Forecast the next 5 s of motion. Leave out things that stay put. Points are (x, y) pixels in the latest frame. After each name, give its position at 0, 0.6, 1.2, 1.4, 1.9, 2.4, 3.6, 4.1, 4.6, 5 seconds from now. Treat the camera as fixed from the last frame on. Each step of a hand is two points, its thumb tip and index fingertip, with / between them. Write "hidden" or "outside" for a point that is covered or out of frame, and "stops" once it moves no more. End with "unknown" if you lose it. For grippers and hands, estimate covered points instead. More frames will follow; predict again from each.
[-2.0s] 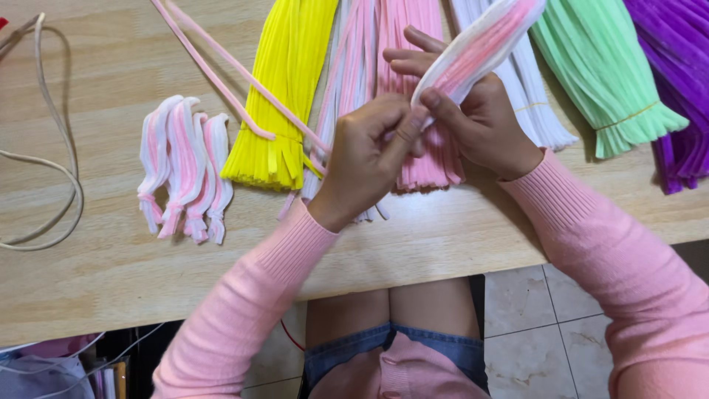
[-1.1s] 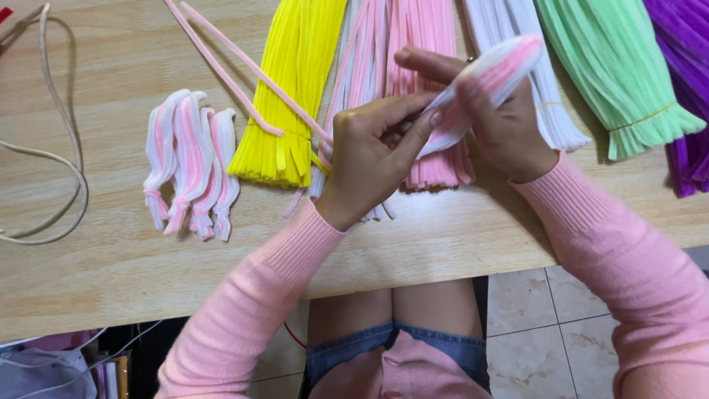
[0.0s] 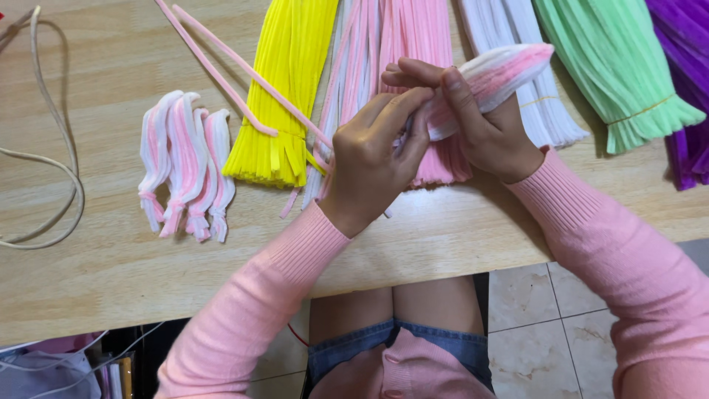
pink and white pipe cleaner petal: (483, 86) (465, 90) (461, 112) (463, 111) (447, 99) (452, 107) (458, 97) (470, 92) (475, 89) (501, 46)
left hand: (421, 109)/(428, 94) (426, 117)/(427, 98) (440, 119)/(458, 88) (439, 115)/(457, 90) (432, 104)/(424, 82) (435, 111)/(432, 104) (439, 116)/(443, 106) (430, 109)/(433, 107) (429, 95)/(423, 85) (450, 121)/(439, 109)
right hand: (448, 76)/(401, 63) (510, 28)/(421, 22) (478, 49)/(411, 28) (486, 43)/(414, 22) (494, 40)/(443, 45) (438, 86)/(438, 89) (434, 86)/(414, 85) (435, 78)/(406, 87) (440, 73)/(410, 79) (447, 88)/(413, 56)

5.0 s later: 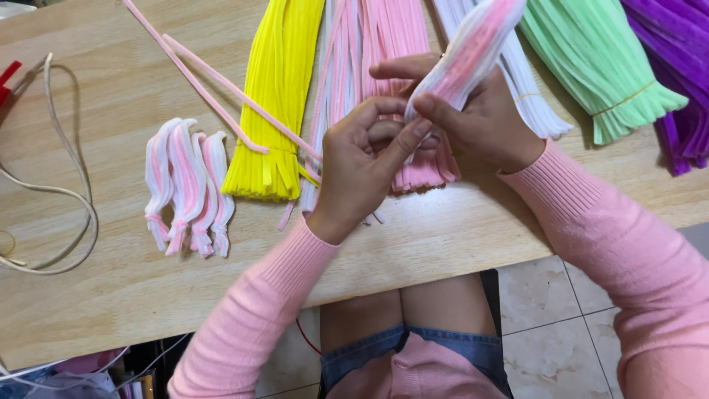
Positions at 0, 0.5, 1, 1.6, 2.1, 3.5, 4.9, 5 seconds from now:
pink and white pipe cleaner petal: (465, 55) (465, 53) (454, 64) (450, 44) (461, 54) (480, 52) (472, 62) (476, 63)
left hand: (425, 129)/(416, 118) (432, 136)/(424, 140) (405, 116)/(403, 120) (413, 124)/(419, 128) (423, 129)/(421, 137) (427, 137)/(428, 141) (408, 122)/(411, 127) (410, 125)/(413, 126)
right hand: (417, 99)/(386, 71) (439, 58)/(386, 71) (497, 8)/(440, 25) (412, 79)/(392, 89) (491, 18)/(422, 34) (436, 64)/(400, 59) (563, 3)/outside (569, 0)/outside

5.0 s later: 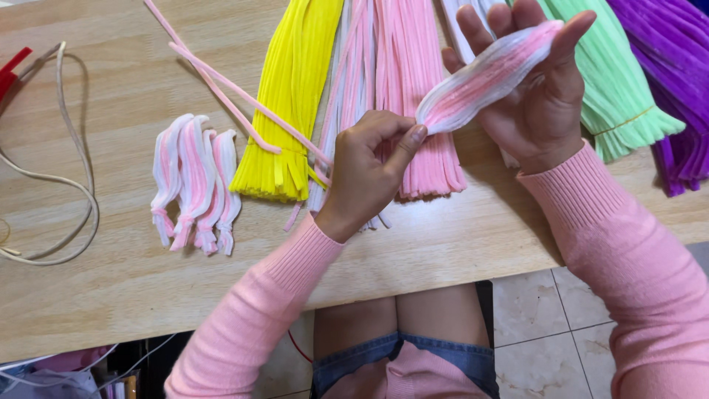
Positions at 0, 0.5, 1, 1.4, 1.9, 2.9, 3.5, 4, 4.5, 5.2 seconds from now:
pink and white pipe cleaner petal: (487, 75) (480, 76) (490, 71) (472, 67) (451, 72) (298, 101) (156, 147) stops
small bunch of pink pipe cleaners: hidden hidden hidden hidden hidden hidden hidden (413, 106) (400, 88) (456, 95)
left hand: (421, 131)/(424, 132) (424, 136)/(423, 133) (436, 142)/(437, 133) (421, 128)/(420, 120) (403, 118)/(404, 110) (300, 135)/(273, 134) (429, 118)/(406, 119) (408, 104)/(399, 112) (394, 91)/(401, 85) (421, 133)/(424, 160)
right hand: (585, 21)/(523, 10) (572, 25)/(502, 7) (429, 107)/(413, 82) (530, 17)/(440, 39) (528, 5)/(462, 31) (511, 192)/(507, 192) (433, 91)/(436, 86) (411, 102)/(405, 66) (422, 68)/(400, 98) (501, 26)/(478, 21)

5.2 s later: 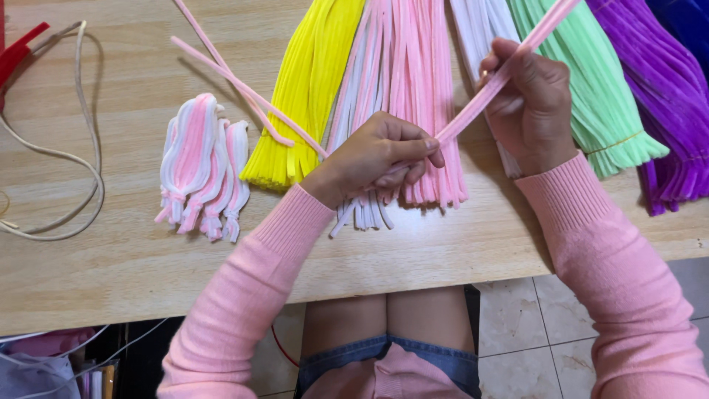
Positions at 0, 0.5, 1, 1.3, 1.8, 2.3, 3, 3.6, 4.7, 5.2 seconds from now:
small bunch of pink pipe cleaners: (471, 111) (517, 113) (496, 118) (450, 176) (428, 188) (396, 198) (406, 160) (445, 114) (375, 111) (380, 112)
left hand: (437, 143)/(438, 169) (471, 168)/(467, 190) (475, 169)/(471, 189) (457, 50)/(458, 39) (450, 58)/(452, 65) (427, 80)/(436, 82) (454, 94)/(450, 133) (444, 133)/(445, 148) (378, 64)/(384, 72) (392, 59)/(402, 71)
right hand: (516, 53)/(495, 46) (583, 22)/(566, 16) (518, 51)/(512, 48) (442, 122)/(442, 128) (419, 132)/(420, 136) (423, 72)/(419, 65) (475, 39)/(464, 38) outside (510, 59)/(519, 53) (503, 39)/(513, 31)

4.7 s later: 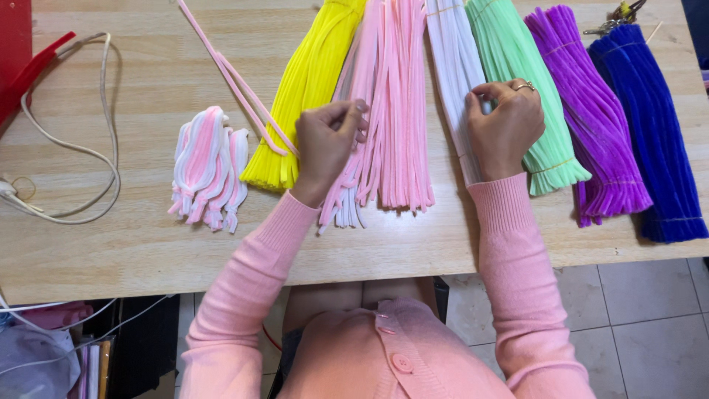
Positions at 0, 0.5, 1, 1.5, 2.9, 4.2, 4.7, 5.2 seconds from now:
small bunch of pink pipe cleaners: (357, 139) (360, 141) (392, 139) stops
small bunch of white pipe cleaners: hidden hidden hidden (342, 118) (358, 109) (373, 102) (408, 119) (419, 125)
single pink pipe cleaner: hidden hidden hidden hidden (348, 188) (407, 112) stops
left hand: (360, 103)/(365, 108) (370, 103)/(379, 109) (339, 138)/(337, 139) (343, 131)/(338, 132) (351, 126)/(348, 126) (368, 110)/(368, 107) (383, 136)/(388, 141) (388, 148)/(390, 153)
right hand: (473, 98)/(479, 95) (466, 83)/(474, 78) (372, 157)/(355, 130) (365, 159)/(359, 151) (364, 155)/(364, 134) (396, 111)/(404, 109) (486, 73)/(468, 55) (503, 68)/(496, 62)

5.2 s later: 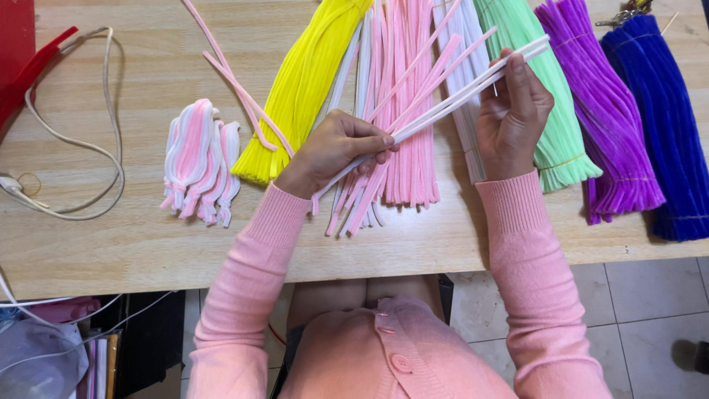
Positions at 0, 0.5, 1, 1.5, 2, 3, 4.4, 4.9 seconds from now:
small bunch of white pipe cleaners: (425, 120) (424, 118) (414, 114) (426, 79) (403, 76) (405, 46) (450, 28) (458, 32)
left hand: (394, 143)/(396, 148) (418, 126)/(420, 138) (411, 124)/(411, 134) (413, 89)/(411, 103) (403, 81)/(391, 96) (396, 59)/(397, 65) (431, 74)/(407, 96) (431, 82)/(417, 97)
right hand: (514, 60)/(506, 54) (508, 60)/(495, 53) (503, 57)/(494, 48) (483, 18)/(494, 12) (397, 84)/(400, 74) (409, 42)/(418, 52) outside unknown

